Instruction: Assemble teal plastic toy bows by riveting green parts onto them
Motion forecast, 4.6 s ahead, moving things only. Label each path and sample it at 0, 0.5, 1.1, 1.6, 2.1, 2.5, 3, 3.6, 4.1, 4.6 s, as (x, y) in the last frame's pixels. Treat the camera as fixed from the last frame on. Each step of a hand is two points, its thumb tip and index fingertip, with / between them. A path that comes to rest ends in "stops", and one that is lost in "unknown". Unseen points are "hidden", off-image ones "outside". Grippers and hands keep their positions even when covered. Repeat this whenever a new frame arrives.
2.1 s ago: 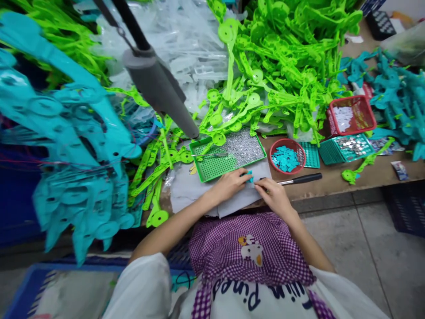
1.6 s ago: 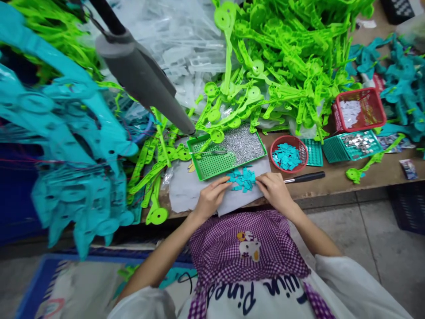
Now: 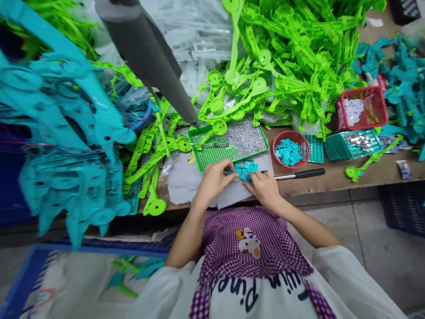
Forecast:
first handful of small teal pieces: (245, 171) (242, 169) (244, 173) (250, 173) (286, 161) (292, 158) (294, 157) (289, 154) hidden hidden
left hand: (239, 173)/(235, 173) (237, 182)/(242, 176) (237, 185)/(244, 181) (246, 174)/(244, 174) (285, 157)/(282, 155) (290, 154)/(285, 151) (288, 155)/(286, 153) (280, 153)/(284, 149) (235, 183)/(237, 175) (232, 182)/(232, 175)
right hand: (244, 181)/(249, 179) (248, 178)/(248, 180) (252, 180)/(249, 179) (257, 177)/(256, 181) (292, 163)/(288, 168) (299, 162)/(293, 167) (300, 162)/(295, 168) (292, 163)/(287, 160) (242, 178)/(243, 177) (242, 179)/(243, 179)

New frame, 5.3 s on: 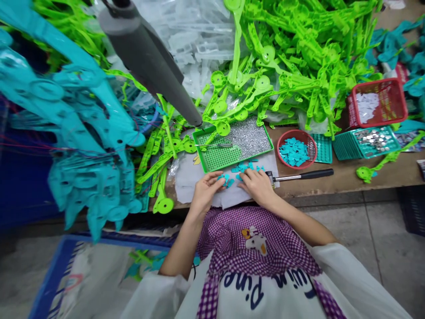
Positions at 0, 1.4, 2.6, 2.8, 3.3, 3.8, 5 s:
second handful of small teal pieces: (232, 177) (292, 159) hidden hidden hidden hidden hidden
third handful of small teal pieces: hidden (242, 170) (241, 173) (240, 172) (237, 171) (236, 166) (304, 152)
left hand: (227, 179)/(222, 174) (287, 164)/(291, 155) (229, 186)/(231, 178) (228, 185)/(232, 178) (225, 182)/(232, 172) (230, 177)/(228, 168) (295, 153)/(300, 150)
right hand: (238, 184)/(240, 179) (299, 157)/(302, 158) (247, 178)/(245, 174) (248, 174)/(246, 174) (244, 168)/(245, 172) (243, 158)/(241, 159) (309, 148)/(303, 152)

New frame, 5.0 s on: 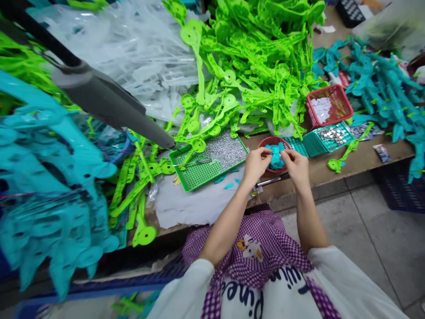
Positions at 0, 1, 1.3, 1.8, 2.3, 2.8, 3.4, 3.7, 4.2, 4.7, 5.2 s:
fourth handful of small teal pieces: (229, 184) (231, 187) (230, 182) (228, 178) (229, 174) (248, 172) hidden hidden hidden hidden hidden
left hand: (270, 158)/(274, 155) (229, 190)/(228, 182) (221, 188)/(222, 182) (225, 186)/(221, 179) (227, 184)/(224, 178) (246, 178)/(242, 171) (241, 174)/(244, 166) (242, 192)/(239, 177) (249, 189)/(244, 177) (237, 193)/(237, 181) (225, 195)/(220, 198)
right hand: (280, 152)/(277, 156) (237, 189)/(238, 186) (233, 181)/(234, 182) (230, 170)/(233, 173) (229, 166)/(230, 165) (251, 169)/(251, 165) (282, 154)/(280, 151) (247, 194)/(249, 180) (256, 191)/(256, 180) (249, 189)/(247, 179) (250, 189)/(248, 181)

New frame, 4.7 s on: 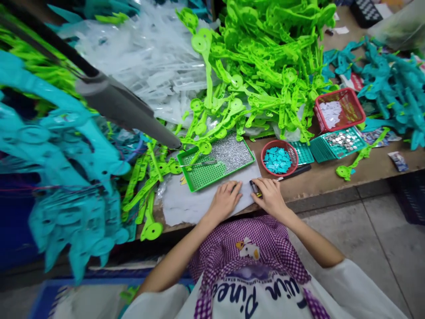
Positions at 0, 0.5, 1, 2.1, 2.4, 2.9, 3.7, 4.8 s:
left hand: (240, 194)/(241, 183) (229, 196)/(223, 198) (201, 191)/(197, 196) unknown
right hand: (252, 191)/(251, 181) (254, 191)/(252, 183) (252, 189)/(248, 184) (320, 122)/(318, 103) (324, 114)/(321, 106) (332, 108)/(329, 103) (337, 110)/(332, 105) (333, 123)/(327, 118)

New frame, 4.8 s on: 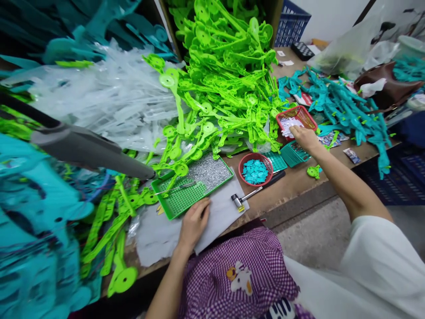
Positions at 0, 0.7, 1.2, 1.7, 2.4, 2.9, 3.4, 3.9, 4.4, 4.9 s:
handful of small white pieces: (292, 128) (215, 212) (208, 217) stops
left hand: (208, 208)/(211, 202) (191, 227)/(195, 219) (206, 231)/(203, 220) (197, 222)/(199, 216) (198, 218)/(191, 213) (198, 214)/(191, 210) (203, 217)/(196, 211) (200, 213)/(189, 212) (199, 215)/(187, 214) (199, 218)/(188, 213)
right hand: (294, 133)/(289, 129) (226, 209)/(212, 210) (217, 212)/(205, 208) (199, 195)/(189, 183) (201, 208)/(200, 209) (199, 211)/(201, 210) (201, 213)/(202, 211) (203, 215)/(206, 211) (204, 213)/(209, 210) (206, 219)/(204, 209)

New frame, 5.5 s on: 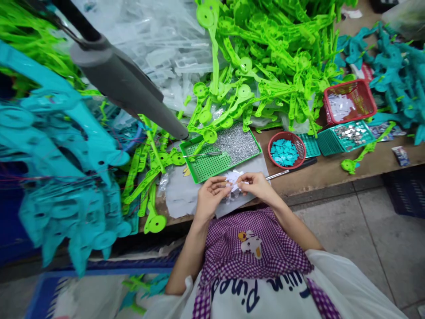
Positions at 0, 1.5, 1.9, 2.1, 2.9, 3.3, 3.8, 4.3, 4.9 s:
left hand: (231, 188)/(223, 181) (240, 128)/(224, 123) (238, 147)/(223, 141) (238, 152)/(223, 146) (237, 166)/(222, 161) (231, 166)/(215, 163) (225, 181)/(222, 179) (233, 195)/(225, 182) (248, 190)/(240, 175)
right hand: (238, 186)/(237, 184) (279, 157)/(279, 153) (278, 154)/(279, 148) (278, 154)/(276, 147) (286, 142)/(280, 136) (223, 160)/(221, 156) (245, 185)/(236, 186) (257, 228)/(233, 224) (265, 184)/(255, 185)

